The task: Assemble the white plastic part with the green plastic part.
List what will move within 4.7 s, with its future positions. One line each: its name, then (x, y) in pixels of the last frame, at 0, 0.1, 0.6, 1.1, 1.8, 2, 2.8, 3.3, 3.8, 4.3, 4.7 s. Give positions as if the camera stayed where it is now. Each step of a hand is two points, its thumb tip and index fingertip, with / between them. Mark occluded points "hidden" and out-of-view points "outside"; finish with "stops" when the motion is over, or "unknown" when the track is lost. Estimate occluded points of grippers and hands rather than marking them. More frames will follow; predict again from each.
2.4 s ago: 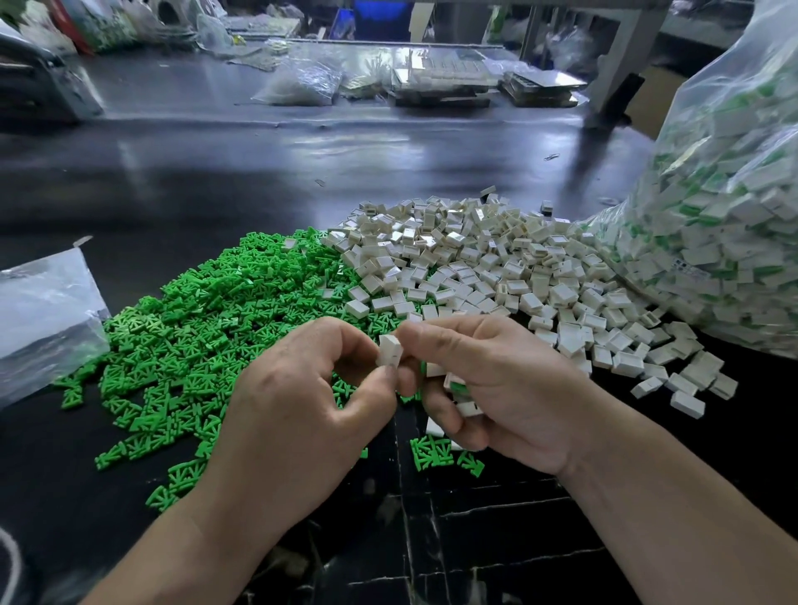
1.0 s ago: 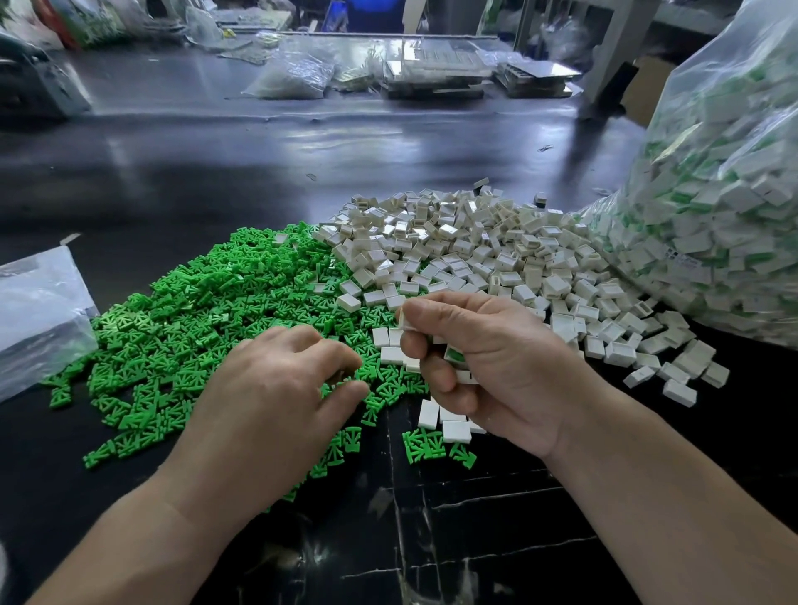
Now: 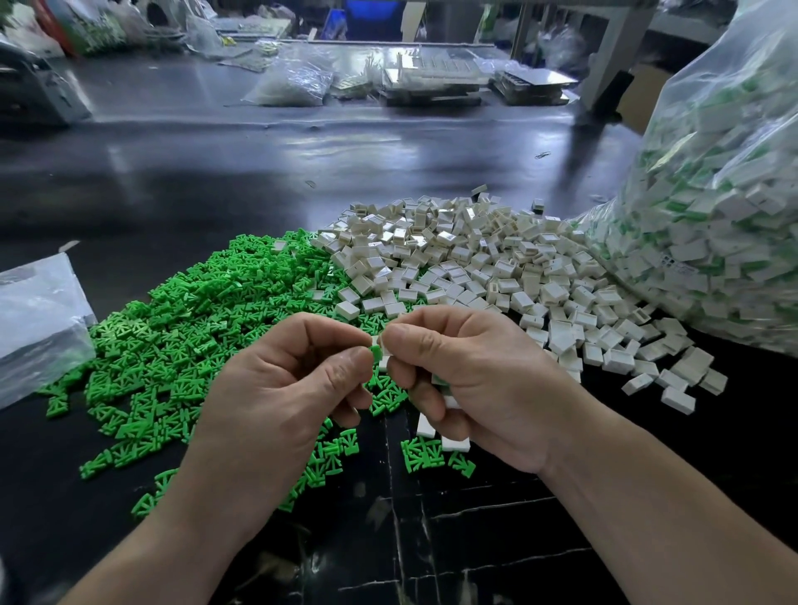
handful of assembled white-green parts: (444, 389) hidden hidden hidden hidden hidden (435, 383) (490, 330) (479, 342) (440, 393) (470, 343)
white plastic housing: (426, 425) (426, 425) (426, 425) (426, 425) (426, 425) (426, 425) (426, 425) (426, 425) (429, 435) (379, 347) (438, 307)
left hand: (367, 363)/(372, 349) (365, 362)/(374, 347) (376, 357)/(372, 346) (366, 350)/(390, 337) (280, 304)/(387, 373) (283, 300)/(387, 371) (380, 361)/(367, 345) (431, 429)/(428, 384) (451, 433)/(427, 421) (395, 352)/(383, 342) (395, 411)/(375, 380)
right hand: (381, 339)/(384, 358) (379, 343)/(385, 361) (375, 340)/(371, 359) (368, 347)/(371, 387) (303, 409)/(289, 442) (302, 408)/(294, 445) (384, 337)/(392, 354) (444, 302)/(443, 278) (436, 317)/(428, 297) (379, 329)/(377, 364) (432, 282)/(429, 308)

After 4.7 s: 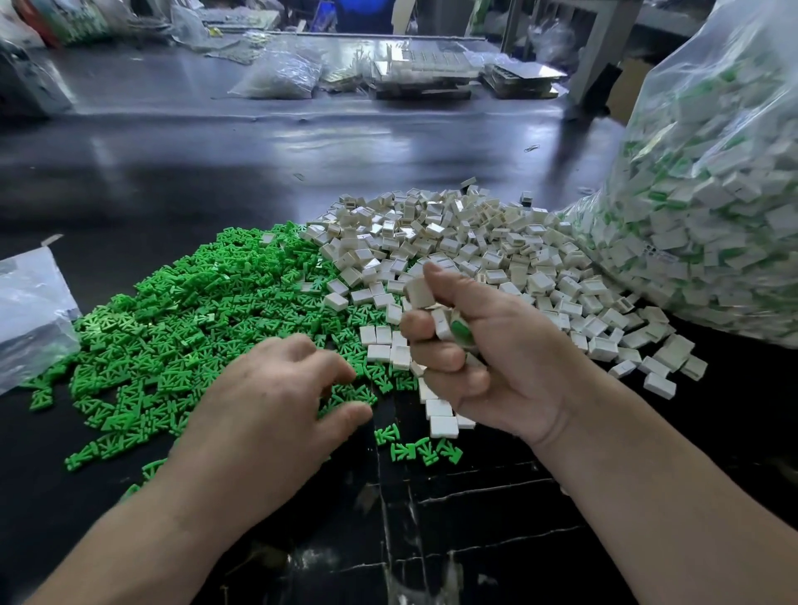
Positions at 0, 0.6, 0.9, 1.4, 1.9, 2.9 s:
handful of assembled white-green parts: (455, 331) (433, 368) (424, 366) (399, 366) (413, 374) (409, 380)
white plastic housing: (420, 293) (372, 335) (371, 325) (356, 322) (359, 328) (351, 327)
left hand: (381, 398)/(363, 369) (315, 325)/(338, 329) (330, 327)/(351, 333) (324, 319)/(344, 329) (348, 324)/(378, 304) (341, 334)/(368, 303)
right hand: (417, 270)/(414, 296) (376, 335)/(373, 332) (369, 324)/(374, 332) (356, 319)/(363, 332) (367, 323)/(356, 348) (351, 319)/(350, 347)

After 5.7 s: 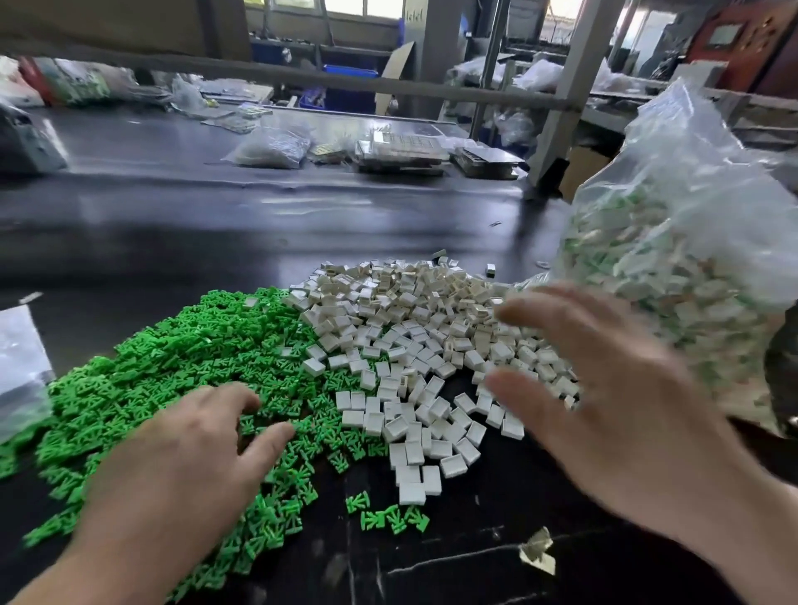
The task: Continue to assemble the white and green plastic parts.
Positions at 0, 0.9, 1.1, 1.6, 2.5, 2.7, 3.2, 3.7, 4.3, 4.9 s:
white plastic housing: hidden hidden hidden (345, 406) (357, 394) (361, 392) (346, 405) (343, 414) (339, 413) hidden
green plastic clip: hidden hidden hidden hidden (325, 397) (327, 395) (336, 405) (334, 415) (335, 413) hidden

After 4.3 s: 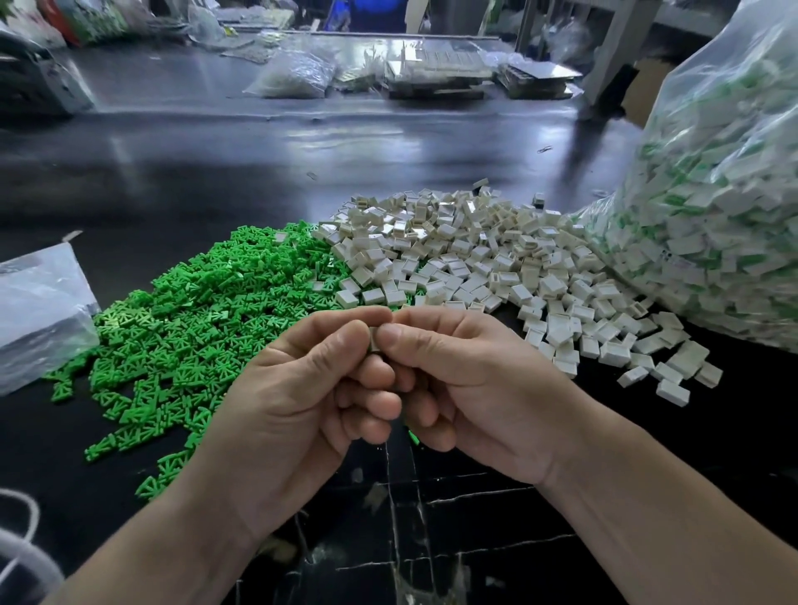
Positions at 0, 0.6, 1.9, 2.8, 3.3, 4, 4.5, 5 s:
white plastic housing: hidden hidden (422, 388) (392, 332) (387, 327) (374, 340) (367, 345) (370, 337)
green plastic clip: hidden hidden hidden (371, 331) (369, 331) (361, 341) (359, 345) (362, 337)
left hand: (363, 341)/(391, 322) (363, 336)/(392, 321) (388, 420)/(376, 408) (362, 342)/(366, 325) (357, 340)/(359, 331) (355, 332)/(393, 321) (357, 334)/(385, 329) (369, 348)/(380, 329)
right hand: (378, 338)/(373, 362) (370, 334)/(351, 364) (423, 368)/(422, 363) (379, 346)/(376, 343) (380, 330)/(379, 337) (379, 348)/(380, 365) (377, 352)/(357, 366) (375, 339)/(351, 355)

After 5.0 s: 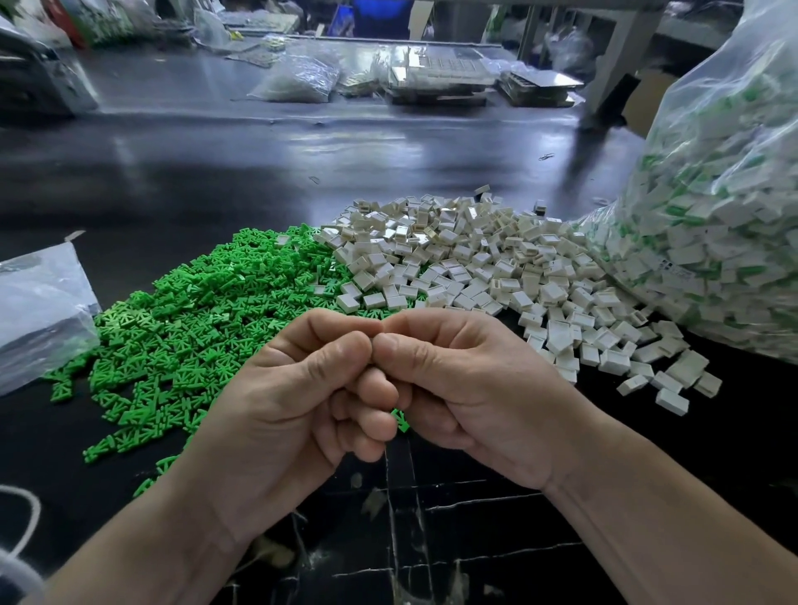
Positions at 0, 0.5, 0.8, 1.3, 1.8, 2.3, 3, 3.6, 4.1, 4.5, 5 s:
white plastic housing: hidden hidden (432, 389) (430, 389) (430, 381) (425, 363) (414, 328) (372, 348) (376, 340) (374, 343) (372, 356)
green plastic clip: hidden hidden hidden hidden hidden (371, 362) (366, 336) (366, 338) (363, 335) (361, 342) (364, 358)
left hand: (373, 355)/(383, 335) (360, 332)/(385, 317) (351, 342)/(362, 341) (406, 429)/(392, 409) (364, 355)/(371, 369) (377, 375)/(392, 354) (357, 341)/(362, 326) (358, 335)/(359, 336) (354, 334)/(353, 338) (351, 324)/(396, 325) (361, 333)/(392, 348)
right hand: (378, 345)/(354, 360) (383, 334)/(382, 358) (450, 293)/(447, 303) (415, 388)/(417, 364) (431, 373)/(432, 368) (420, 363)/(430, 366) (411, 306)/(423, 335) (376, 349)/(379, 364) (378, 338)/(381, 358) (381, 341)/(383, 368) (375, 352)/(377, 378)

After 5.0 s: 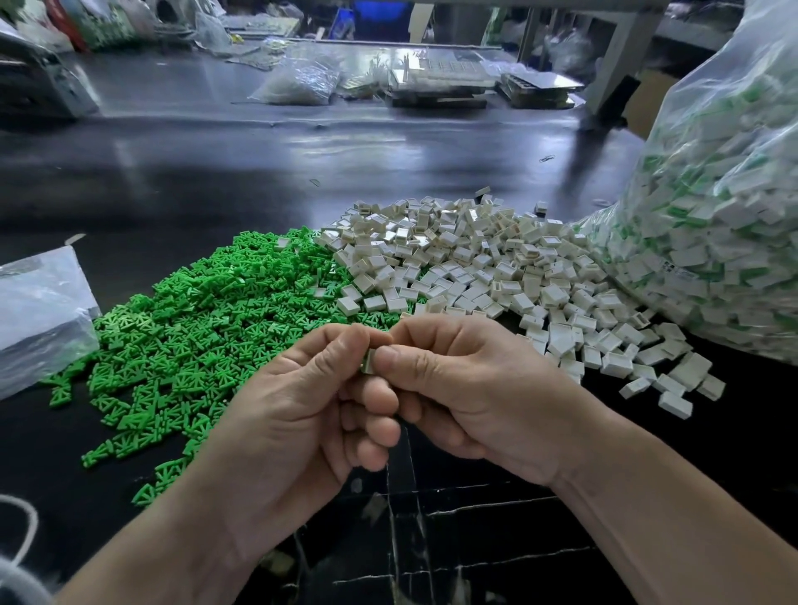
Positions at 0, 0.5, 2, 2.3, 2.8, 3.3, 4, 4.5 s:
white plastic housing: hidden hidden hidden (379, 351) (391, 371) (413, 329) (413, 334) (392, 339)
left hand: (361, 336)/(392, 352) (376, 352)/(383, 349) (378, 374)/(376, 374) (384, 360)/(389, 332) (409, 396)/(396, 360) (390, 373)/(376, 349) (368, 367)/(364, 383) (353, 346)/(373, 346)
right hand: (375, 356)/(377, 383) (373, 346)/(376, 374) (393, 350)/(391, 368) (391, 344)/(387, 357) (380, 347)/(393, 385) (403, 319)/(409, 336) (407, 341)/(402, 330) (391, 341)/(387, 344)

